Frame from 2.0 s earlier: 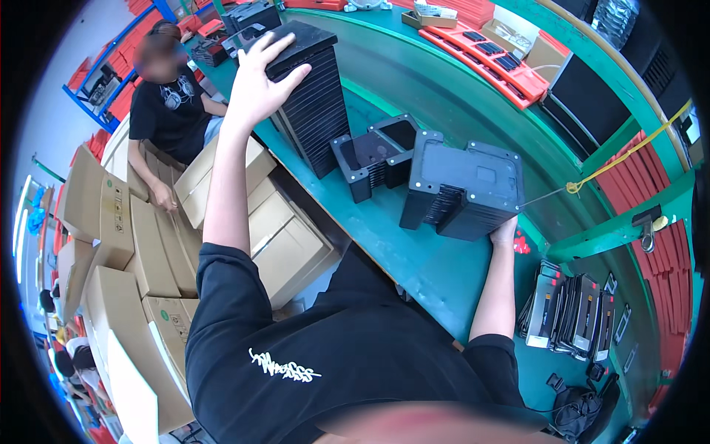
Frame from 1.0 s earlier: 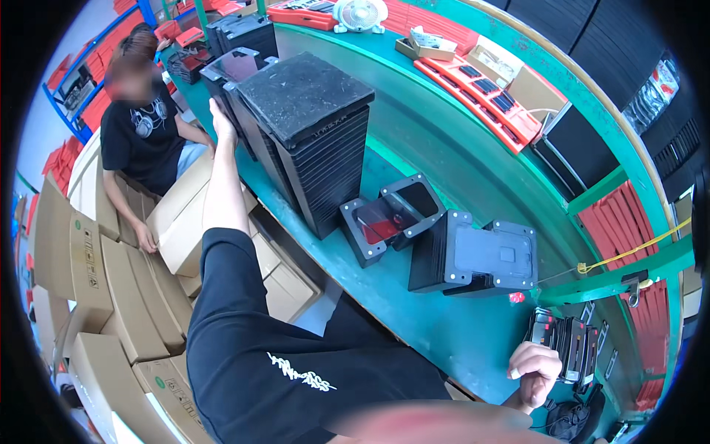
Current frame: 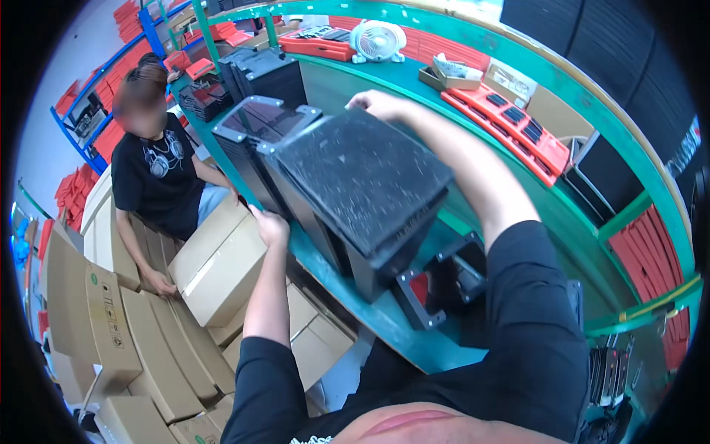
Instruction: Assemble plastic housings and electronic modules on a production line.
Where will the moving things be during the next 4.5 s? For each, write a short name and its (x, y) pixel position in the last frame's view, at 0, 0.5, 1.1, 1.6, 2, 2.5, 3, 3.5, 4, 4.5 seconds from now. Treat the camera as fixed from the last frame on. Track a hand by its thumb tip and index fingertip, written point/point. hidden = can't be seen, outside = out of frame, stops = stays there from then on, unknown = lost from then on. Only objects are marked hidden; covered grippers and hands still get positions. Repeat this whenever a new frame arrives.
tall stack of black fixture trays: (272, 78) (274, 80) (359, 88) (436, 111) (438, 158) stops
left hand: (268, 208)/(251, 201) (265, 214)/(252, 208) (268, 209)/(254, 202) (268, 204)/(255, 197) (261, 202)/(248, 197) (275, 182)/(254, 176) (270, 173)/(263, 160) (347, 259)/(283, 211) (371, 279)/(317, 242) (330, 262)/(297, 230)
right hand: (353, 117)/(352, 109) (303, 112)/(302, 100) (391, 143)/(390, 137) (464, 175)/(459, 168) (528, 182)/(519, 169) (523, 440)/(525, 426) (513, 441)/(513, 431) (424, 377)/(427, 342) (354, 271)/(413, 218) (342, 308)/(365, 259)

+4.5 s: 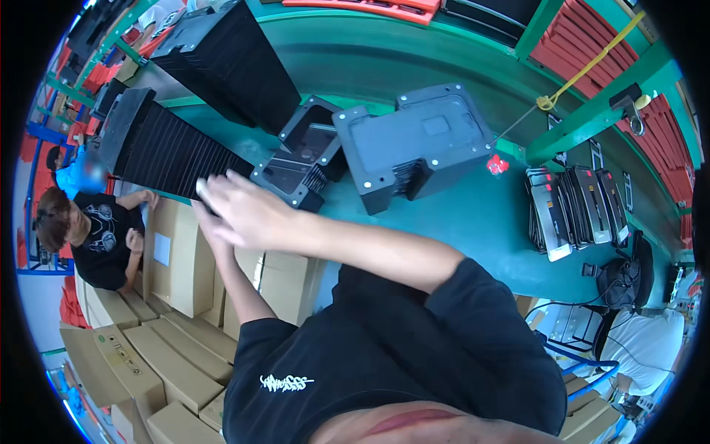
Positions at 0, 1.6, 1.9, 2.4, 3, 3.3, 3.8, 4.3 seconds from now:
short stack of black fixture trays: (413, 147) (419, 167) (421, 168) (433, 172) stops
pile of phone screens: (577, 209) (577, 209) (577, 209) (577, 209) (577, 209) (565, 204) (582, 210) (598, 221)
left hand: (231, 202)/(195, 194) (411, 219)/(342, 131) (403, 218)/(340, 127) (404, 219)/(341, 125) (473, 268)/(492, 237) (529, 200)/(513, 170) (549, 214)/(542, 183) (567, 218)/(556, 181)
right hand: (217, 234)/(208, 184) (487, 132)/(458, 126) (479, 180)/(478, 171) (507, 169)/(515, 155) (639, 231)/(632, 217) (610, 218)/(599, 202) (614, 241)/(606, 223) (620, 252)/(615, 236)

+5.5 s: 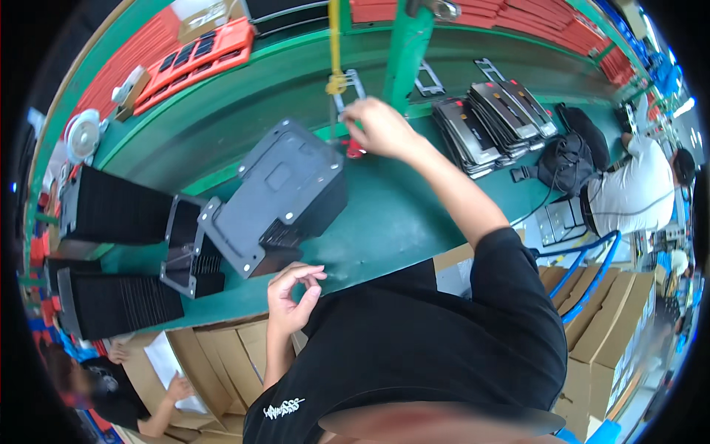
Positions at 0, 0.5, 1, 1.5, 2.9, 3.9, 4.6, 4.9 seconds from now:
silver phone midframe: (349, 94) (325, 51) (348, 214) (277, 184) (239, 194) stops
phone screen panel: hidden hidden hidden hidden (379, 250) (276, 233) (260, 170) (267, 165)
metal pick on yellow cord: (334, 111) (334, 111) (334, 111) (334, 111) (334, 111) (334, 111) (329, 125) (384, 84)
left hand: (315, 285)/(318, 266) (254, 295)/(230, 262) (281, 255)/(192, 192) (281, 255)/(221, 197) (387, 270)/(369, 222) (225, 272)/(289, 212) (265, 201)/(224, 142) (274, 195)/(228, 136)
right hand: (355, 122)/(352, 120) (337, 60)/(346, 64) (331, 176)/(344, 170) (282, 173)/(298, 166) (393, 247)/(386, 238) (336, 238)/(310, 196) (324, 81)/(322, 88) (361, 58)/(347, 72)

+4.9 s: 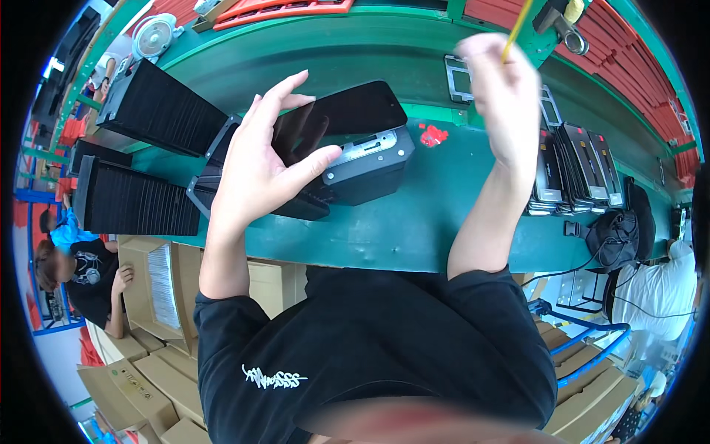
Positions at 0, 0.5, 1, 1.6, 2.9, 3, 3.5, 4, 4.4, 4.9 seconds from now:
phone screen panel: (338, 118) (334, 137) (326, 143) (314, 146) hidden hidden hidden hidden hidden hidden
metal pick on yellow cord: (488, 83) (417, 109) (435, 105) (303, 201) (423, 100) (419, 100) (411, 105) (391, 111) (387, 122) (391, 125)
open cardboard box: (126, 400) (126, 400) (126, 400) (126, 400) (126, 400) (126, 400) (136, 412) (139, 405) (139, 417) (143, 418)
left hand: (335, 152)/(306, 75) (319, 166)/(298, 83) (276, 177)/(275, 127) (297, 208)/(291, 130) (134, 297)/(127, 295) (106, 365)/(108, 379) (117, 399)/(120, 398) (151, 440)/(149, 439) outside (128, 426)/(118, 421)
right hand: (475, 48)/(453, 56) (376, 124)/(388, 94) (398, 91)/(403, 73) (320, 289)/(320, 274) (482, 42)/(469, 75) (480, 37)/(468, 70) (438, 47)/(431, 78) (423, 54)/(419, 87) (437, 64)/(430, 96) (440, 69)/(430, 101)

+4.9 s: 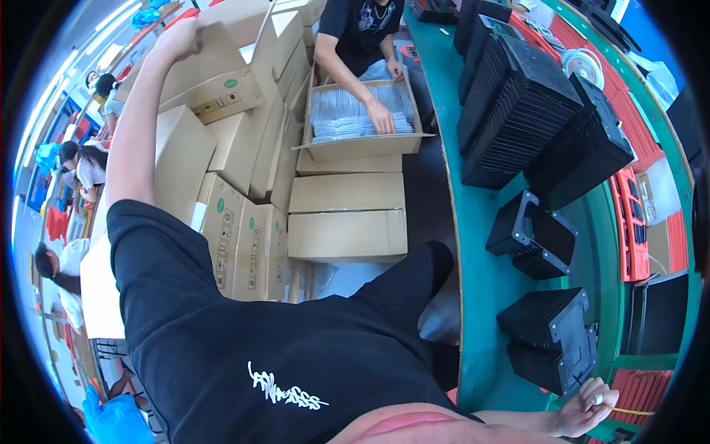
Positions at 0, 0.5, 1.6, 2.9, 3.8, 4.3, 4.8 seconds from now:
silver phone midframe: (585, 371) (585, 371) (579, 321) (574, 345) (587, 362) stops
phone screen panel: hidden hidden hidden hidden outside (515, 419) (528, 407)
open cardboard box: (211, 72) (253, 55) stops
left hand: (195, 47)/(200, 32) (216, 35)/outside (530, 345)/(582, 287) (534, 330)/(576, 306) (485, 432)/(506, 433) (471, 428)/(536, 411) (480, 414)/(548, 380)
right hand: (608, 406)/(594, 403) (603, 415)/(594, 406) (589, 323)/(591, 321) (568, 351)/(575, 355) outside (527, 432)/(531, 424) (551, 428)/(555, 412)

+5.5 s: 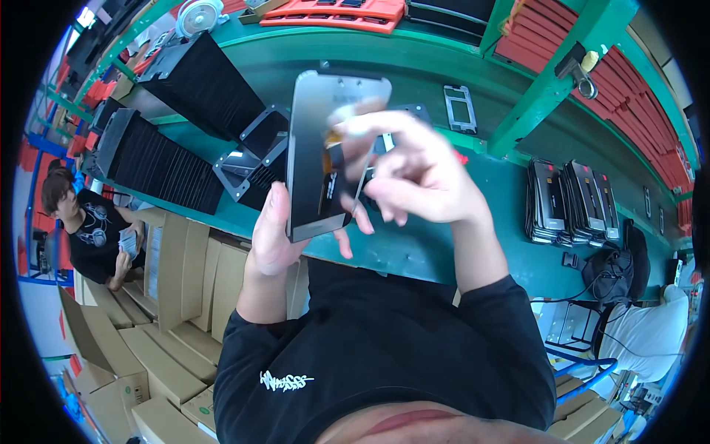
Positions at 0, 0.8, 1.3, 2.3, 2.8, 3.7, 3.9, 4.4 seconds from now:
silver phone midframe: (459, 109) (459, 109) (459, 109) (459, 109) (459, 109) (416, 96) (409, 71) (357, 150)
phone screen panel: (331, 153) (389, 126) (375, 147) (375, 144) (365, 139) hidden hidden hidden
metal pick on yellow cord: hidden hidden hidden (472, 115) (352, 191) (511, 68) hidden hidden
left hand: (259, 177)/(340, 146) (380, 153)/(377, 86) (361, 170)/(365, 98) (325, 173)/(337, 129) (324, 189)/(329, 128) (293, 198)/(272, 129) (335, 205)/(313, 116) (344, 201)/(328, 129)
right hand: (380, 184)/(354, 144) (434, 106)/(428, 107) (414, 135)/(422, 125) (478, 92)/(450, 109) (364, 204)/(367, 213) (418, 86)/(416, 80) (427, 68)/(433, 68) (380, 144)/(397, 145)

